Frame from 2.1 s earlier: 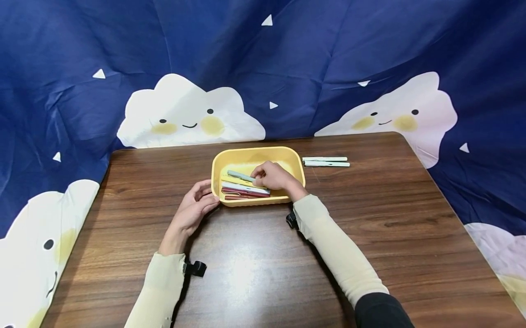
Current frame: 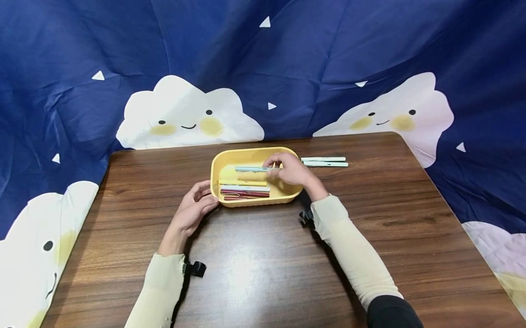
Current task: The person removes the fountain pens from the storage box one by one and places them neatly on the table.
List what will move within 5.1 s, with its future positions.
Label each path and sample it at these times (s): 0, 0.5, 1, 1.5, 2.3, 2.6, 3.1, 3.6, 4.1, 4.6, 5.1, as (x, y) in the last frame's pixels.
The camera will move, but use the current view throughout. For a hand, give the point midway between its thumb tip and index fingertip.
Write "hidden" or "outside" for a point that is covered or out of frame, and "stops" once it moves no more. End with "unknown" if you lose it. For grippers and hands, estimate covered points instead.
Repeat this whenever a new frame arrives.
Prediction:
light blue fountain pen: (259, 169) (266, 166) (274, 164) (283, 162) (299, 161) (302, 161) (310, 161) (315, 162) (320, 162) (324, 165) (325, 168)
right hand: (272, 171) (279, 166) (288, 164) (297, 163) (311, 163) (315, 163) (322, 163) (327, 164) (333, 165) (335, 166) (336, 169)

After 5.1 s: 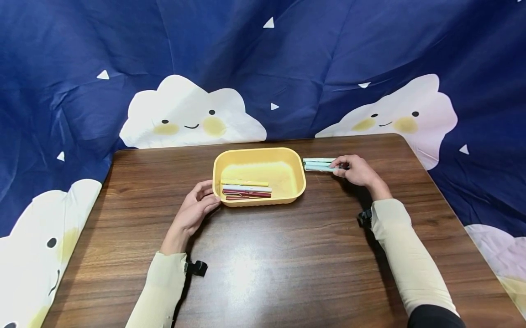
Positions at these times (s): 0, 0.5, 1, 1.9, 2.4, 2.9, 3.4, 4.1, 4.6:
right hand: (339, 170) (339, 170) (339, 169) (335, 159) (329, 156) (317, 154) (303, 154) (288, 159) (277, 163)

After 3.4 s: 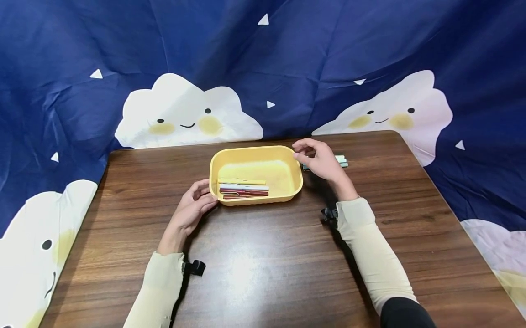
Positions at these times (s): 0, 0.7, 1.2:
right hand: (300, 151) (284, 157) (274, 162)

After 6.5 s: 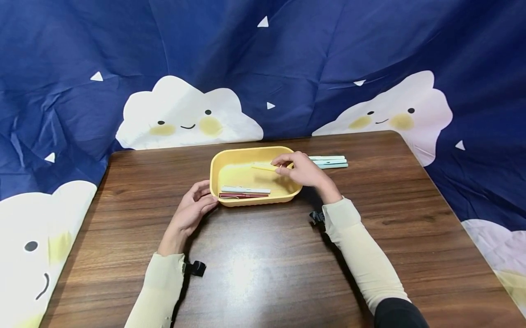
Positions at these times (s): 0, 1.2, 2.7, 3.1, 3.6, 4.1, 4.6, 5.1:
yellow fountain pen: (275, 169) (299, 169) (323, 168) (325, 171) stops
right hand: (280, 168) (302, 164) (326, 167) (330, 170) (330, 173) (329, 172) (330, 170) (326, 164)

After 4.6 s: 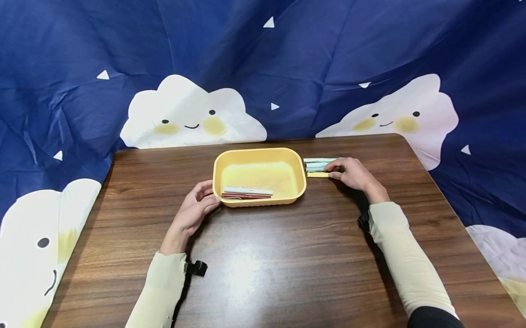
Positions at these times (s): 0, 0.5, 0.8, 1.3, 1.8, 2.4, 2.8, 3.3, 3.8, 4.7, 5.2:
right hand: (333, 172) (329, 165) (324, 163) (320, 163) (311, 163) (298, 165) (287, 169) (274, 173) (264, 178) (249, 187) (247, 193)

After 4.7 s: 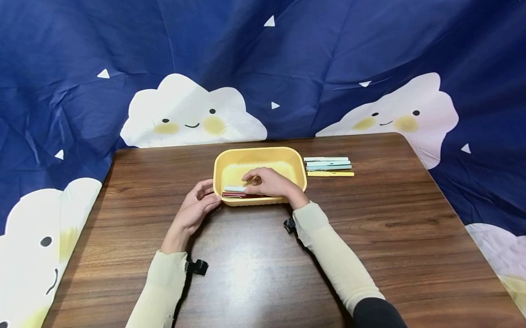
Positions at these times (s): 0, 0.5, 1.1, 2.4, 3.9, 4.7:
grayish-white fountain pen: (247, 190) (250, 191) (251, 189) (262, 180) (281, 171) (298, 170)
right hand: (249, 186) (247, 192) (249, 190) (261, 181) (282, 170) (299, 169)

